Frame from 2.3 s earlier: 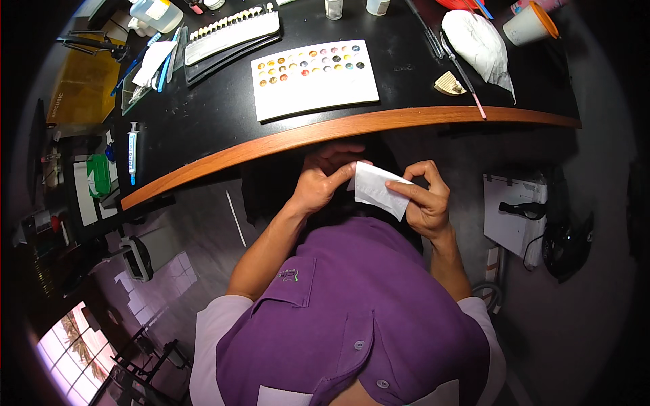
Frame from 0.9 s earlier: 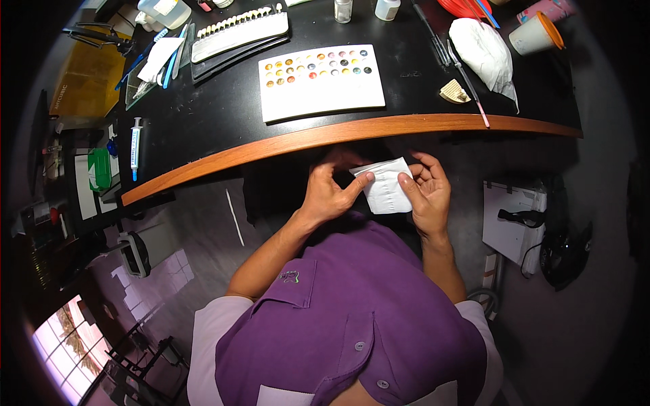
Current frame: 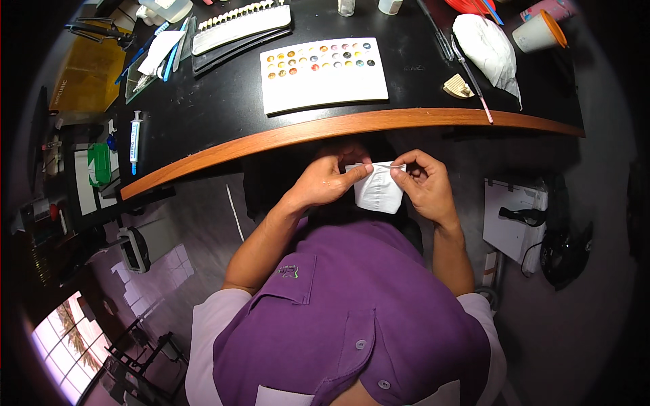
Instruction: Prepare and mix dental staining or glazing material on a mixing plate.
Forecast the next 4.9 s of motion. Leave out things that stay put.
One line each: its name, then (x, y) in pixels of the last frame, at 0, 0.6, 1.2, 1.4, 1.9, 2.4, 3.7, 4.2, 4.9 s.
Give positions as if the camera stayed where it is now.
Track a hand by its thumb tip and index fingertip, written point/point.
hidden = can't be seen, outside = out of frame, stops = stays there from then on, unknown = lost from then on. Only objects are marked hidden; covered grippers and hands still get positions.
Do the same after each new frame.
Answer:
large folded white tissue: (379, 188) (383, 187) (377, 173) (374, 181) (397, 175) (417, 195) (373, 188) (366, 212) (422, 83)
small strip of white tissue: hidden hidden hidden hidden (356, 184) (260, 194) (214, 120) stops
left hand: (371, 169)/(369, 164) (367, 178)/(368, 157) (374, 174)/(370, 171) (378, 172)/(374, 168) (368, 159)/(366, 162) (252, 152)/(246, 150) (360, 210)/(362, 183) (352, 217)/(352, 200) (325, 107)/(346, 34)
right hand: (391, 171)/(392, 167) (398, 171)/(398, 164) (379, 183)/(384, 173) (377, 184)/(382, 178) (378, 193)/(375, 186) (439, 163)/(435, 157) (379, 206)/(383, 181) (381, 210)/(383, 204) (442, 96)/(448, 92)

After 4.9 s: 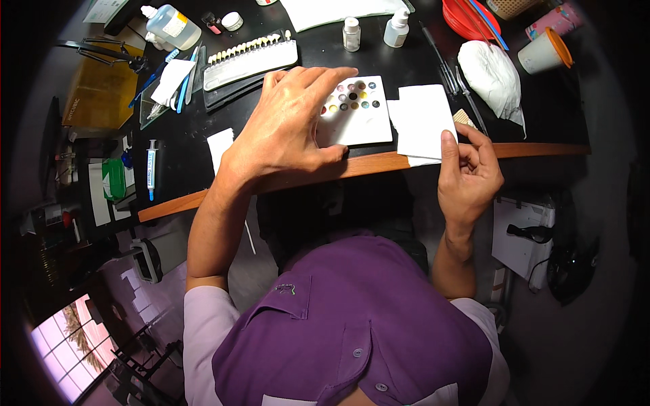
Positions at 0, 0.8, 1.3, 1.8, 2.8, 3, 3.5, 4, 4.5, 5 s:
white stain palette with colored wells: (338, 112) (322, 115) stops
large folded white tissue: (426, 124) (394, 99) stops
small strip of white tissue: (220, 147) (220, 147) (324, 217) (372, 118) (361, 138) (360, 143) (363, 144) (376, 166) (368, 173) (367, 178)
left hand: (332, 147)/(351, 73) (242, 168)/(236, 128) (325, 222)/(321, 213) (300, 153)/(278, 91) (306, 152)/(277, 87) (307, 152)/(278, 87) unknown
right hand: (445, 133)/(452, 128) (421, 160)/(423, 152) (332, 226)/(327, 204) (397, 130)/(382, 109) (379, 145)/(374, 132) (376, 151)/(372, 133) (372, 156)/(369, 133) (417, 158)/(394, 147) (396, 170)/(388, 144) (398, 180)/(386, 153)

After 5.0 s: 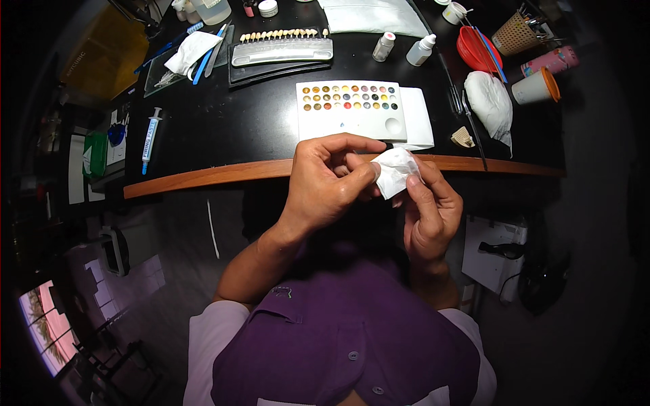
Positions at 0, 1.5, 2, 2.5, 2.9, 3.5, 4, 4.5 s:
small strip of white tissue: (394, 171) (392, 130) (400, 134) (373, 141) (384, 126) (364, 142) (362, 136) (335, 144)
left hand: (378, 166)/(382, 154) (329, 148)/(319, 70) (331, 147)/(320, 72) (330, 147)/(318, 71) (332, 147)/(319, 70) (333, 151)/(316, 69) (309, 157)/(314, 70) (311, 161)/(311, 61)
right hand: (412, 178)/(404, 153) (403, 134)/(395, 125) (401, 141)/(400, 130) (386, 143)/(382, 134) (391, 126)/(387, 121) (378, 143)/(375, 138) (361, 147)/(361, 135) (344, 143)/(343, 134)

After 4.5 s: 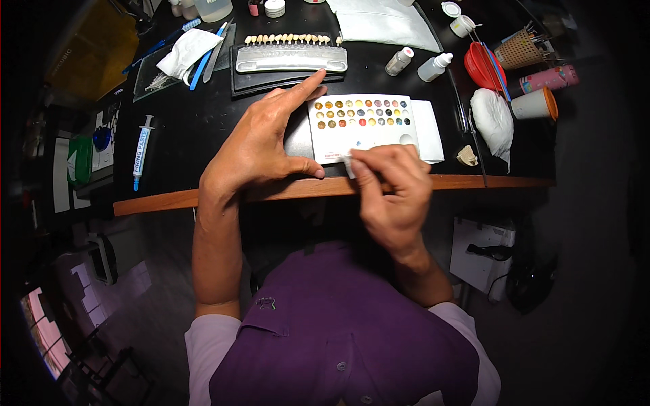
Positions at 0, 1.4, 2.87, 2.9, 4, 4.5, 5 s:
small strip of white tissue: (349, 163) (385, 141) (417, 100) (415, 100) (343, 117) (318, 132) (405, 111)
left hand: (321, 178)/(327, 70) (319, 173)/(325, 72) (317, 171)/(321, 68) (317, 170)/(320, 68) (322, 162)/(307, 58) (322, 158)/(292, 48) (321, 161)/(295, 53)
right hand: (359, 162)/(358, 154) (391, 145)/(390, 137) (430, 99)/(428, 96) (426, 98)/(423, 94) (363, 116)/(353, 112) (346, 135)/(332, 133) (409, 115)/(405, 113)

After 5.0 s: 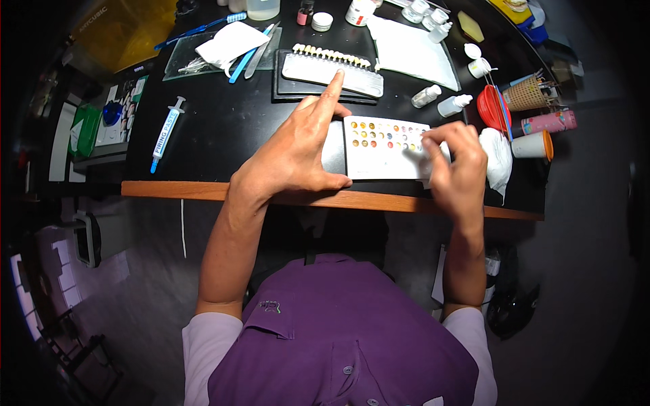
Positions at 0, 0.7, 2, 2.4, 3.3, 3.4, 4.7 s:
small strip of white tissue: (425, 140) (352, 114) (422, 125) (431, 140) (407, 127) (408, 123) (369, 121)
left hand: (343, 175)/(340, 71) (343, 175)/(339, 69) (340, 173)/(349, 87) unknown
right hand: (427, 144)/(425, 142) (369, 115)/(364, 114) (432, 128)/(428, 123) (437, 147)/(433, 140) (412, 122)/(408, 116) (413, 120)/(406, 112) (376, 118)/(368, 111)

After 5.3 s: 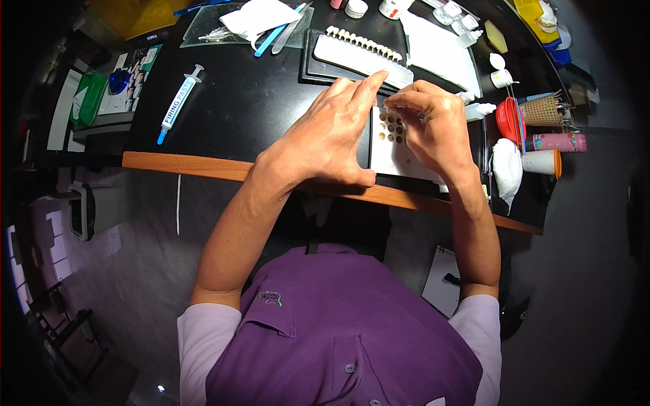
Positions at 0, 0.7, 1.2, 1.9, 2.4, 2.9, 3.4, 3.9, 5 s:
small strip of white tissue: (389, 110) (386, 127) (386, 129) (394, 121) (419, 146) (423, 131) (421, 145) (445, 165) (453, 177)
left hand: (365, 164)/(382, 75) (364, 162)/(381, 76) (365, 163)/(382, 76) (365, 164)/(383, 75) (365, 164)/(384, 77) (363, 166)/(381, 75) (363, 166)/(381, 76) (362, 166)/(380, 76) (358, 168)/(378, 99)
right hand: (399, 110)/(390, 104) (397, 128)/(391, 121) (399, 129)/(391, 123) (404, 121)/(402, 117) (423, 147)/(421, 142) (430, 130)/(430, 127) (433, 144)/(432, 139) (457, 165)/(457, 158) (458, 173)/(454, 168)

